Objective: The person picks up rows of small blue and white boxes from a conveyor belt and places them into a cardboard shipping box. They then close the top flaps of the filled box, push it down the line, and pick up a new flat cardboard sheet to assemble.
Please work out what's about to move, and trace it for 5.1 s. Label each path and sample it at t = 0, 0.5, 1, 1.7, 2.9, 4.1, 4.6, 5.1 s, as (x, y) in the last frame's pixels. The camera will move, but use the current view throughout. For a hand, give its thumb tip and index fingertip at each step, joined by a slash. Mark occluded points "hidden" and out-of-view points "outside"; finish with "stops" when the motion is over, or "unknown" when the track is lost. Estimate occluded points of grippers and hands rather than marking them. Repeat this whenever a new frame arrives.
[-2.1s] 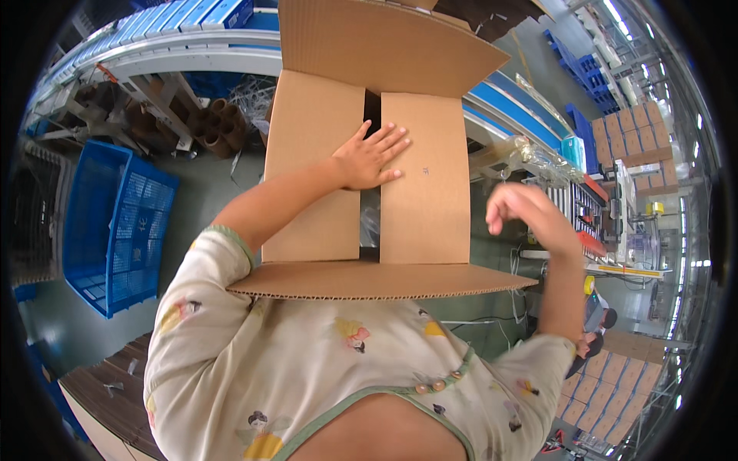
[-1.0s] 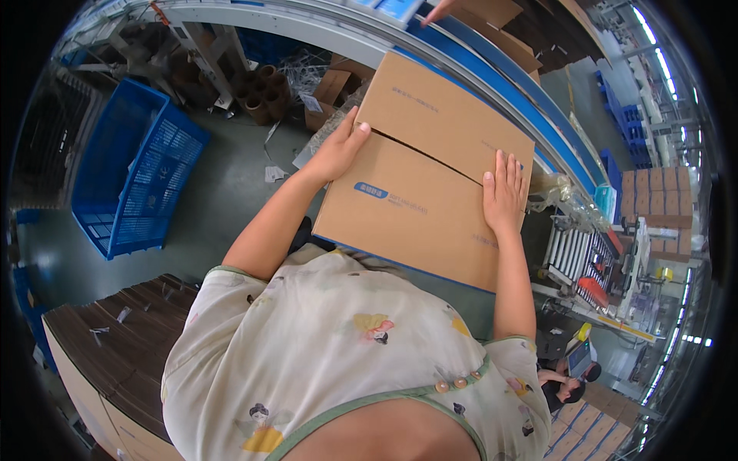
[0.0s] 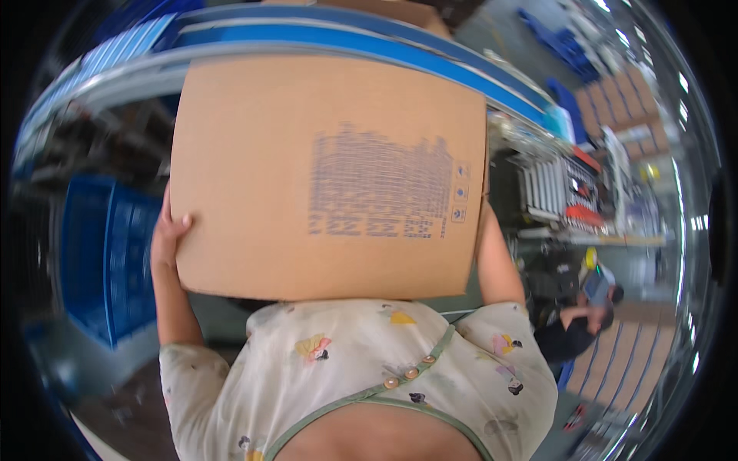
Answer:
cardboard shipping box: (329, 184) (307, 196) (319, 182) (280, 185) (312, 188) (306, 189) (299, 171) (304, 162)
left hand: (196, 224)/(183, 182) (285, 327)/(315, 298) (298, 282)/(316, 269) (186, 182)/(185, 178) (246, 169)/(237, 159) (256, 261)/(250, 235) (262, 247)/(257, 236) (263, 239)/(261, 234)
right hand: (464, 158)/(439, 160) (382, 235)/(366, 243) (425, 149)/(438, 147) (425, 161)/(436, 154) (377, 220)/(373, 200) (341, 263)/(344, 240) (348, 241)/(352, 224) (393, 206)/(406, 188)

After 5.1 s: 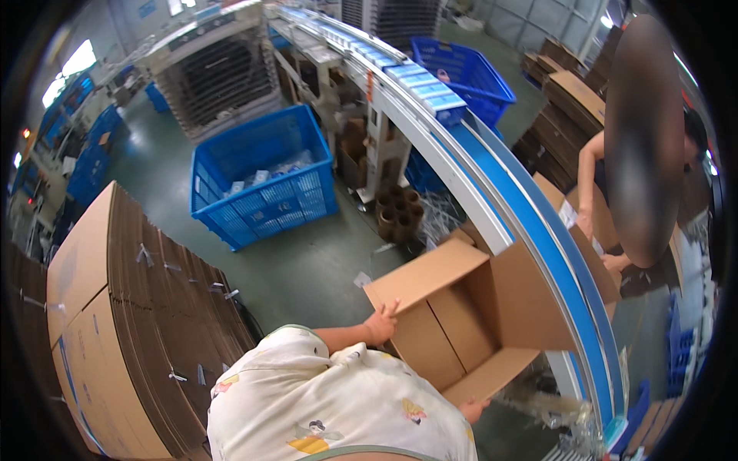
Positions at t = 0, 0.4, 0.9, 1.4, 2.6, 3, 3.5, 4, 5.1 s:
row of five blue and white boxes: (427, 90) (427, 90) (427, 90) (427, 90) (427, 90) (427, 90) (427, 90) (427, 90) (588, 176)
left hand: (385, 335)/(387, 330) (387, 334)/(389, 330) (386, 332)/(388, 328) (386, 334)/(388, 330) (373, 308)/(373, 306) (385, 314)/(383, 310) (401, 314)/(407, 296) (481, 195)/(485, 194) (541, 204)/(530, 164)
right hand: (471, 402)/(490, 399) (475, 396)/(489, 395) (467, 394)/(477, 392) (464, 397)/(469, 397) (466, 390)/(480, 391) (463, 393)/(477, 394) (462, 408)/(475, 409) (463, 410)/(481, 406) (591, 276)/(610, 273)

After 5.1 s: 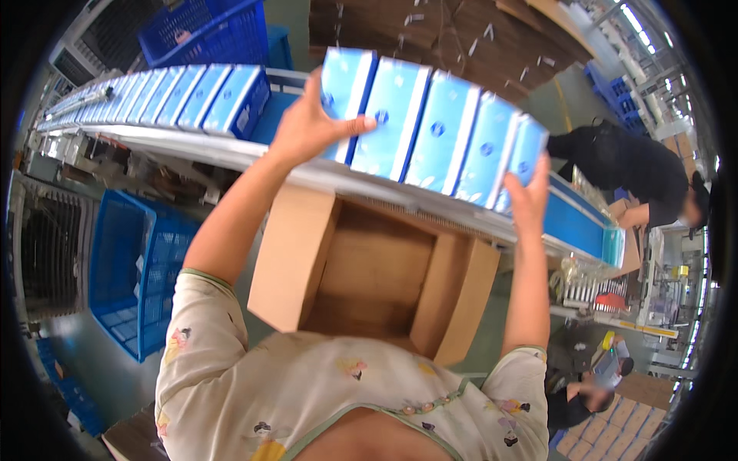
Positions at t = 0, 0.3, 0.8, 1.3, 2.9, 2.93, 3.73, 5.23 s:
row of five blue and white boxes: (441, 133) (419, 312) (377, 316) stops
row of five blue and white boxes: (182, 96) (206, 96) (241, 98) (270, 102) (386, 292) stops
row of five blue and white boxes: hidden hidden hidden (149, 92) hidden hidden (257, 101) (391, 267)
left hand: (376, 132)/(326, 76) (366, 311)/(325, 243) (370, 315)/(361, 311) (257, 103)/(239, 96) (382, 276)/(373, 273) (385, 277)/(377, 273) (218, 79)/(197, 84) (389, 253)/(379, 249)
right hand: (509, 175)/(535, 148) (468, 331)/(497, 298) (382, 310)/(383, 306) (415, 305)/(415, 295) (394, 278)/(396, 272) (390, 277)/(390, 270) (446, 272)/(443, 261) (405, 250)/(410, 249)

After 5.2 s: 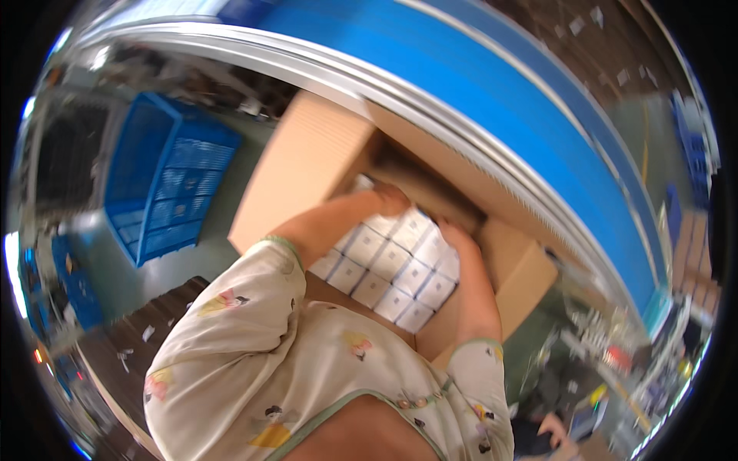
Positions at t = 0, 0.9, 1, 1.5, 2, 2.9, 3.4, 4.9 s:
row of five blue and white boxes: hidden outside outside (508, 49) (441, 259) (439, 198) stops
row of five blue and white boxes: hidden outside outside outside outside outside outside (395, 321)
left hand: (412, 210)/(402, 202) outside outside (421, 19)/outside (379, 232)/(350, 160) (390, 218)/(402, 191) outside (307, 282)/(286, 139)
right hand: (435, 214)/(442, 215) (454, 249)/(455, 234) (490, 231)/(502, 211) (581, 126)/(594, 126) (482, 299)/(509, 283) (436, 245)/(450, 217) (414, 272)/(424, 251) (483, 364)/(531, 327)

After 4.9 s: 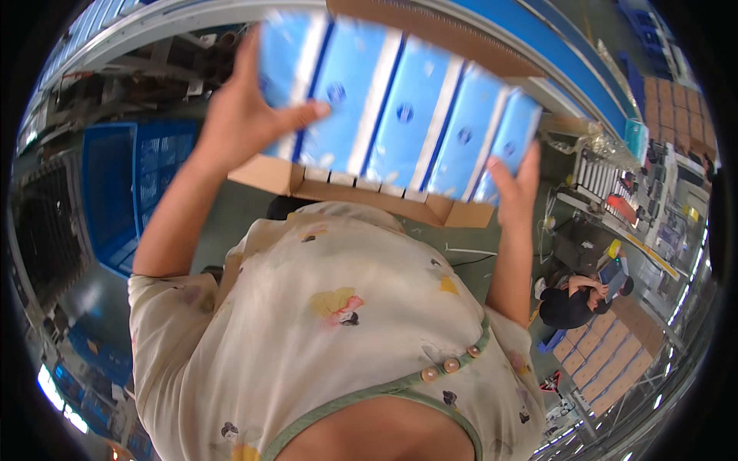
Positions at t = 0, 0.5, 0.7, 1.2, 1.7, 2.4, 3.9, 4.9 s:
row of five blue and white boxes: (406, 115) (374, 182) (374, 187) (374, 181) stops
row of five blue and white boxes: hidden hidden outside outside outside (420, 16) (382, 149) (382, 149)
row of five blue and white boxes: hidden hidden hidden hidden hidden hidden outside (422, 112)
left hand: (326, 114)/(275, 33) (355, 162)/(341, 162) (339, 145)/(341, 136) (115, 0)/(109, 9) outside (302, 31)/outside outside (361, 101)/(301, 38)
right hand: (493, 156)/(517, 124) (392, 154)/(394, 156) (386, 171)/(390, 163) (372, 134)/(371, 117) outside (529, 66)/(562, 53) (364, 52)/(358, 35) (486, 135)/(508, 117)

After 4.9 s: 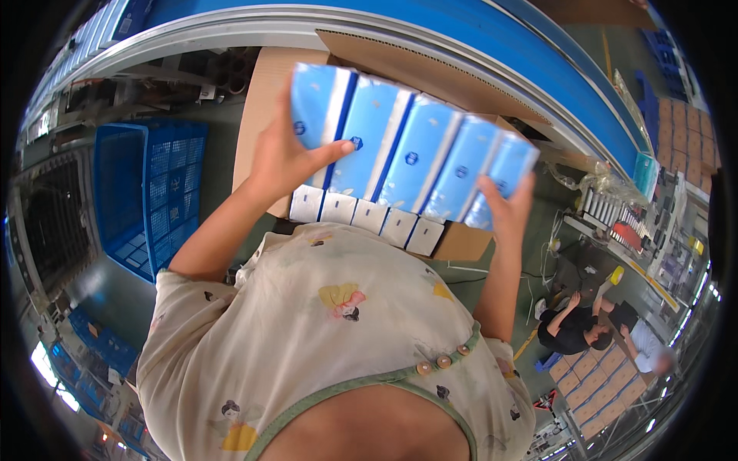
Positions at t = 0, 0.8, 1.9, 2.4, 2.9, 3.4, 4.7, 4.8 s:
cardboard shipping box: (375, 173) (375, 173) (375, 173) (375, 173) (375, 173) (375, 173) (386, 162) (393, 141)
row of five blue and white boxes: (415, 156) (396, 142) stops
row of five blue and white boxes: (71, 49) (71, 49) outside outside (406, 112) (416, 99) (408, 146) (408, 146)
left hand: (351, 147)/(294, 76) outside outside outside (360, 111)/(341, 50) (370, 93)/(365, 66) (248, 201)/(240, 170) (339, 155)/(342, 112)
right hand: (480, 180)/(507, 158) (433, 121)/(437, 120) outside (547, 61)/(592, 54) (446, 151)/(489, 115) (443, 125)/(456, 99) (420, 267)/(431, 227) (382, 229)/(401, 200)

